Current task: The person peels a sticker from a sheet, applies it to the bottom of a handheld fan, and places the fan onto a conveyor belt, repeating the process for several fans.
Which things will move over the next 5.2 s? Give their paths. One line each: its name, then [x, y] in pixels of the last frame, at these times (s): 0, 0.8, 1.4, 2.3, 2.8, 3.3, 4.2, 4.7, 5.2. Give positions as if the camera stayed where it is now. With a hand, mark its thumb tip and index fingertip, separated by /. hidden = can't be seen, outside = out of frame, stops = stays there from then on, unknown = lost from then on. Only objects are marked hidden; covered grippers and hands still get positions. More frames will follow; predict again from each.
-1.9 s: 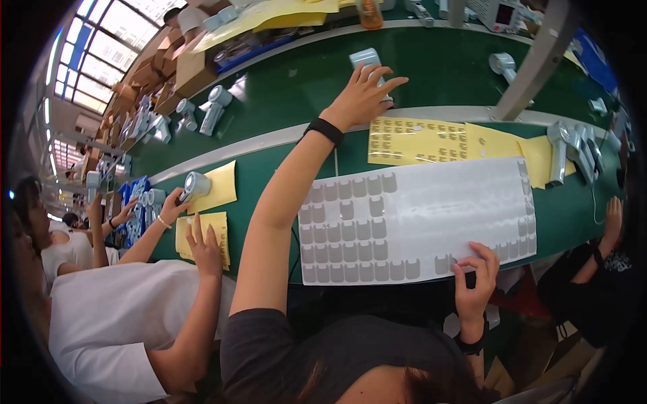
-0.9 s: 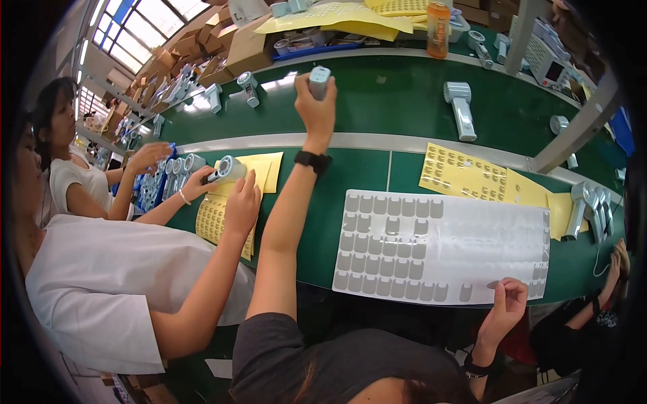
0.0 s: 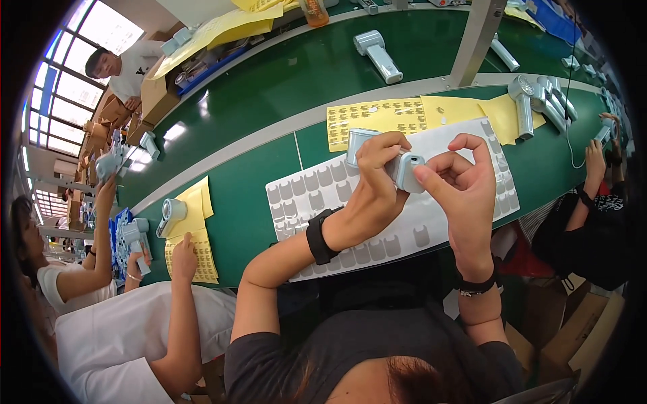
light blue handheld fan: [386, 161] [383, 160] [387, 162] [401, 113] [318, 63] [436, 50] stops
light blue handheld fan: hidden hidden hidden [221, 109] [221, 109] [223, 94] [382, 160] [389, 172] [392, 175]
gray sticker: [422, 236] [422, 236] [422, 236] [422, 236] [422, 236] [429, 245] [420, 188] [412, 191] [415, 195]
left hand: [406, 173]/[398, 149] [404, 172]/[394, 152] [396, 175]/[396, 149] [348, 73]/[365, 83] [347, 71]/[340, 64] [251, 97]/[222, 94] [401, 176]/[385, 151] [406, 182]/[394, 165] [407, 184]/[397, 168]
right hand: [417, 171]/[447, 143] [411, 169]/[444, 149] [408, 174]/[436, 145] [435, 230]/[436, 218] [429, 235]/[428, 225] [439, 238]/[443, 234] [429, 187]/[454, 154] [421, 188]/[450, 159] [424, 194]/[453, 162]

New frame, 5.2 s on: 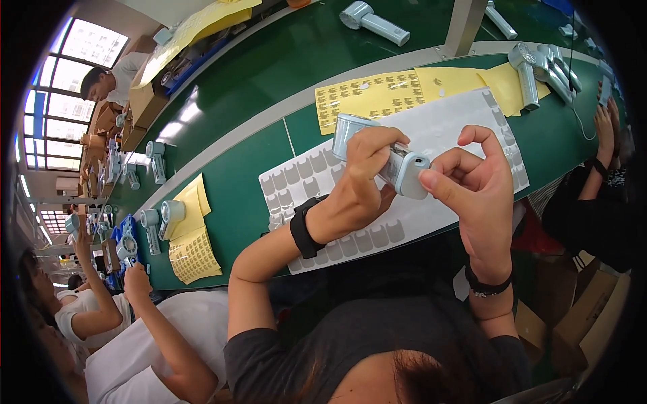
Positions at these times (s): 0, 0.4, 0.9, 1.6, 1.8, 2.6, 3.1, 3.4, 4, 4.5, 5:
light blue handheld fan: [386, 158] [387, 159] [384, 158] [383, 158] [384, 158] [324, 44] [304, 49] [343, 35] stops
light blue handheld fan: [156, 161] [156, 161] [156, 161] [156, 161] [156, 161] [156, 161] [156, 161] [188, 124] [231, 90] [371, 137] [373, 143]
gray sticker: [413, 180] [413, 180] [411, 180] [396, 176] [394, 174] hidden hidden hidden hidden hidden hidden
gray sticker: hidden hidden hidden hidden hidden [481, 197] [481, 197] [488, 201] [469, 186] [406, 161] [403, 160]
left hand: [407, 164]/[392, 149] [407, 165]/[392, 150] [407, 166]/[391, 154] [405, 187]/[401, 144] [405, 187]/[397, 143] [337, 54]/[333, 50] [340, 66]/[335, 45] [223, 101]/[194, 98] [257, 76]/[237, 79] [389, 141]/[385, 109] [396, 149]/[393, 119]
right hand: [425, 176]/[455, 138] [423, 177]/[455, 141] [421, 177]/[456, 142] [404, 167]/[407, 143] [424, 143]/[411, 137] [489, 194]/[487, 186] [490, 198]/[492, 194] [498, 202]/[500, 197] [478, 186]/[488, 181] [419, 154]/[446, 116] [414, 155]/[448, 122]

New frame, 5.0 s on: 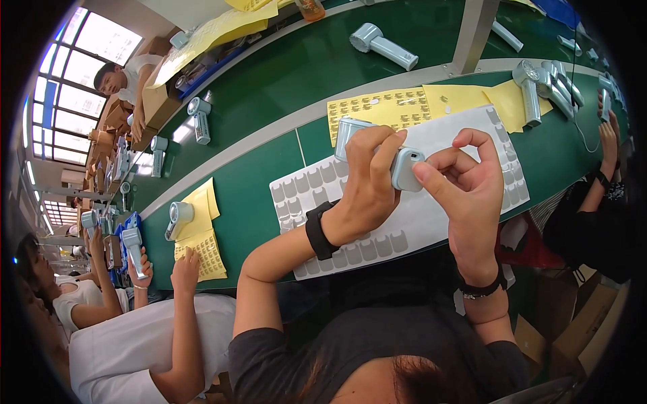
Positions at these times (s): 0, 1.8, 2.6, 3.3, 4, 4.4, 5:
light blue handheld fan: [382, 156] [340, 49] [319, 61] stops
light blue handheld fan: [199, 118] [199, 118] [249, 79] [284, 96] [395, 170] stops
gray sticker: [399, 241] [399, 241] [399, 241] [404, 241] [418, 193] stops
left hand: [403, 163]/[401, 134] [339, 39]/[334, 38] [264, 92]/[243, 93] [304, 85]/[268, 68] [408, 178]/[413, 150] [409, 181]/[415, 153] unknown
right hand: [419, 168]/[452, 138] [426, 231]/[425, 221] [412, 245]/[412, 235] [415, 238]/[420, 233] [431, 190]/[453, 154] [430, 189]/[456, 159] [430, 189]/[454, 160]

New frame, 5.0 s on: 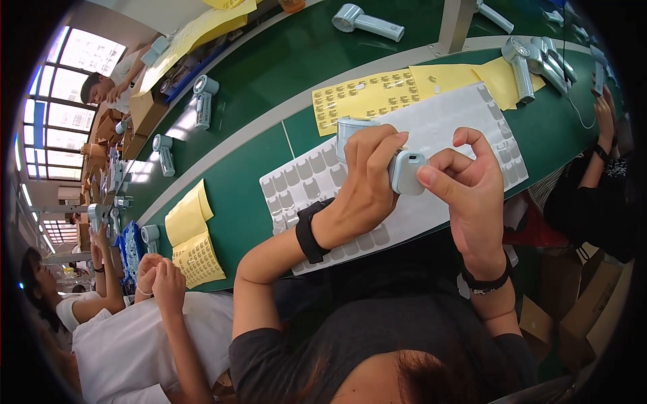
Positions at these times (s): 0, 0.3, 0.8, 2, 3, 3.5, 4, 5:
light blue handheld fan: [382, 155] [382, 155] [380, 155] [383, 154] [344, 34] [361, 30] stops
light blue handheld fan: [203, 100] [203, 100] [203, 100] [203, 100] [203, 100] [294, 37] [373, 41] [411, 120]
gray sticker: hidden hidden hidden hidden [490, 185] [492, 184] [487, 174] [427, 144]
right hand: [423, 170]/[447, 138] [423, 170]/[448, 137] [421, 173]/[454, 138] [418, 171]/[454, 131] [507, 180]/[499, 171] [501, 185]/[499, 179] [494, 172]/[499, 167] [437, 139]/[465, 112]

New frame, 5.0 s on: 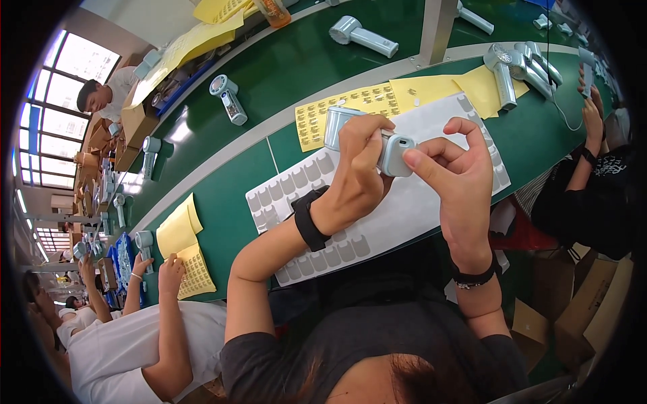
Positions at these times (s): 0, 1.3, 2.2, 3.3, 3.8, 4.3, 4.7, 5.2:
light blue handheld fan: [370, 142] [347, 66] [414, 23] stops
light blue handheld fan: [228, 98] [228, 98] [269, 66] [368, 156] [369, 159] [368, 157] [368, 157] [375, 165]
gray sticker: [400, 159] [350, 66] hidden hidden hidden hidden hidden hidden
gray sticker: hidden hidden [484, 188] [404, 174] [403, 175] [401, 172] [399, 172] [390, 174]
left hand: [393, 148]/[384, 139] [346, 75]/[349, 55] [269, 81]/[250, 79] [389, 164]/[391, 133] [390, 167]/[395, 136] [390, 166]/[393, 136] [388, 166]/[392, 136] [409, 183]/[383, 135]
right hand: [409, 154]/[439, 125] [433, 166]/[447, 149] [491, 163]/[489, 154] [414, 166]/[435, 129] [409, 170]/[441, 132] [407, 169]/[439, 132] [403, 169]/[437, 134] [401, 165]/[428, 118]

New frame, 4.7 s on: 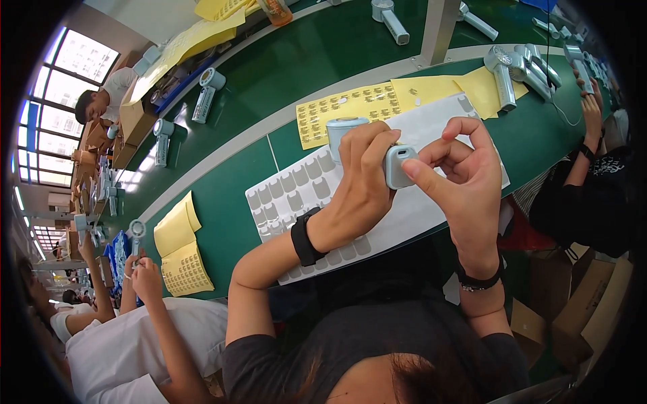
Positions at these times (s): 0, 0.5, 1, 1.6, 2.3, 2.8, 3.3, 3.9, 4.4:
light blue handheld fan: [375, 153] [380, 160] [332, 93] [299, 65] [318, 61] stops
light blue handheld fan: [207, 94] [207, 94] [207, 94] [207, 94] [240, 61] [373, 136] [374, 149] stops
gray sticker: [403, 170] [394, 172] [318, 72] hidden hidden hidden hidden hidden hidden
gray sticker: hidden hidden hidden [483, 186] [490, 178] [419, 172] [398, 167] stops
left hand: [390, 164]/[396, 133] [412, 181]/[388, 133] [323, 66]/[330, 63] [325, 87]/[324, 73] [244, 56]/[228, 59] [382, 141]/[367, 107] [396, 156]/[388, 130] [393, 161]/[387, 130] [391, 161]/[387, 132]
right hand: [408, 166]/[441, 133] [404, 163]/[431, 117] [449, 179]/[453, 151] [495, 187]/[491, 181] [493, 181]/[496, 181] [432, 164]/[448, 141] [404, 165]/[439, 134] [404, 164]/[439, 139] [401, 168]/[441, 143]

